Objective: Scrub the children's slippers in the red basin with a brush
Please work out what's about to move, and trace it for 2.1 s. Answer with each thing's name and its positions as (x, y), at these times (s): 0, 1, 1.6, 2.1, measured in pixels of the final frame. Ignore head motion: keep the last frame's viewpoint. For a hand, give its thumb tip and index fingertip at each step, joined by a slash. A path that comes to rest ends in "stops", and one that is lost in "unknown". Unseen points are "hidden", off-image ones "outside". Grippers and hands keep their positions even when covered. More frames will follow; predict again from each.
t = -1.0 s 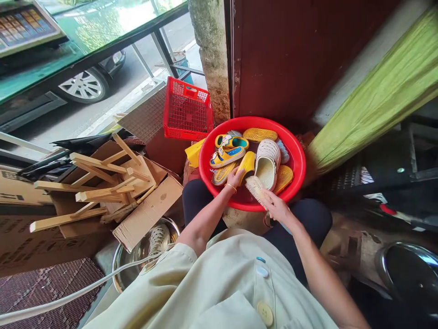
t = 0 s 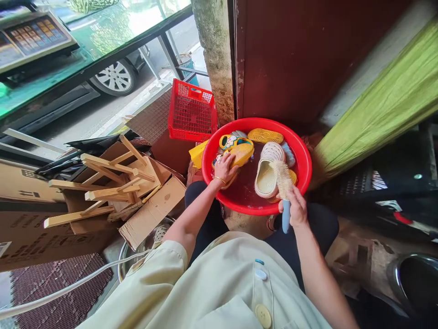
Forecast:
scrub brush with blue handle: (284, 186) hidden (294, 177) (302, 176)
yellow slipper with green charm: (292, 176) (279, 185) (281, 186) (275, 184)
left hand: (238, 166)/(236, 157) (280, 194)/(274, 192) (281, 202)/(274, 178) (272, 200)/(269, 179)

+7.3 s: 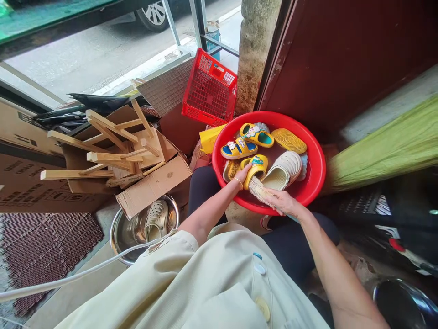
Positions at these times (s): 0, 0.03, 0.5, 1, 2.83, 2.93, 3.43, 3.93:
scrub brush with blue handle: (261, 192) (261, 192) (270, 192) (258, 193) (282, 193) (285, 193) (286, 196) (281, 187)
yellow slipper with green charm: (256, 170) (256, 170) (260, 174) (259, 174) (258, 177) (261, 173) (267, 148) (249, 165)
left hand: (254, 163)/(255, 168) (255, 164)/(256, 169) (258, 169)/(259, 174) (255, 165)/(256, 170) (261, 177)/(262, 175) (261, 177)/(262, 172) (265, 166)/(261, 143) (247, 160)/(252, 162)
right hand: (264, 197)/(261, 189) (265, 197)/(261, 189) (268, 193)/(266, 181) (260, 205)/(257, 193) (287, 199)/(282, 193) (291, 200)/(283, 196) (294, 200)/(285, 199) (279, 198)/(282, 189)

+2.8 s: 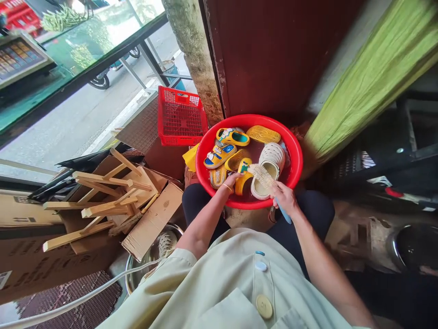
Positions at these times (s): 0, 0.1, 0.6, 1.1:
yellow slipper with green charm: (243, 175) (243, 171) (237, 148) (230, 168)
left hand: (245, 174)/(246, 172) (243, 175)/(245, 170) (240, 164)/(230, 145) (225, 164)/(232, 164)

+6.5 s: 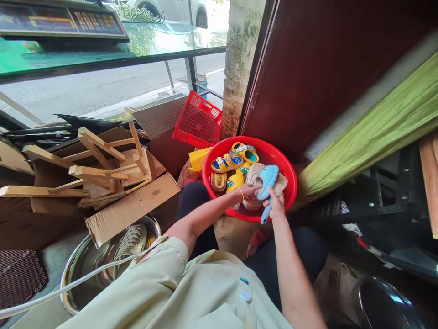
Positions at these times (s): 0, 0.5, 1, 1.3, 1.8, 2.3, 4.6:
scrub brush with blue handle: (277, 190) (265, 172) (257, 174) (265, 168) (246, 176) (264, 171) (256, 181)
light blue slipper: (267, 181) (245, 177) (245, 179) (250, 171) (250, 172) (243, 173) hidden
left hand: (261, 185)/(258, 190) (235, 177)/(237, 176) (240, 179)/(243, 173) (240, 176)/(244, 160) (242, 184)/(242, 176) (238, 166)/(240, 173) unknown
right hand: (267, 188)/(270, 189) (264, 177)/(269, 170) (259, 181)/(262, 171) (263, 181)/(267, 170) (254, 188)/(256, 176) (263, 180)/(268, 170) (262, 190)/(262, 181)

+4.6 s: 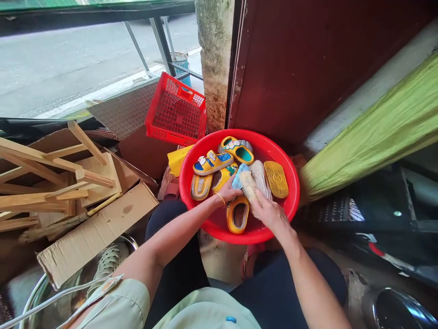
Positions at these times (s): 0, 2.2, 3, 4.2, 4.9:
scrub brush with blue handle: (250, 188) (275, 178) (264, 170) (237, 198) (266, 182)
light blue slipper: hidden (239, 180) (243, 162) (220, 158) (220, 151)
right hand: (257, 201)/(258, 188) (274, 188)/(278, 179) (261, 185)/(264, 170) (245, 209)/(242, 196) (266, 197)/(271, 181)

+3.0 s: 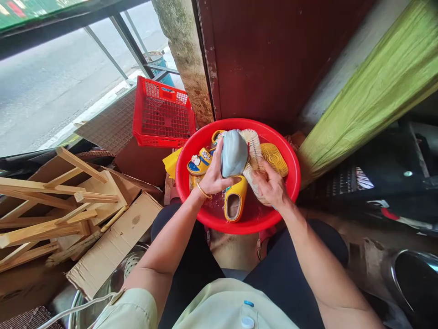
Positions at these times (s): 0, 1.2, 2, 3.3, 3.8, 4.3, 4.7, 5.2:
scrub brush with blue handle: (255, 156) (234, 191) (259, 169) (292, 166) (310, 160) (308, 160) (285, 164) (245, 169)
light blue slipper: (233, 153) (210, 154) (207, 147) (217, 156) (225, 172) stops
yellow slipper with teal insole: (274, 159) (274, 159) (274, 159) (274, 159) (265, 161) (255, 163) (245, 165) (233, 178)
left hand: (231, 169)/(222, 144) (213, 149)/(208, 145) (214, 149)/(208, 143) (230, 173)/(217, 153) unknown
right hand: (254, 172)/(256, 156) (242, 200)/(239, 188) (261, 184)/(265, 167) (283, 176)/(283, 174) (300, 171)/(298, 169) (298, 170)/(297, 168) (280, 171)/(279, 168) (243, 186)/(244, 178)

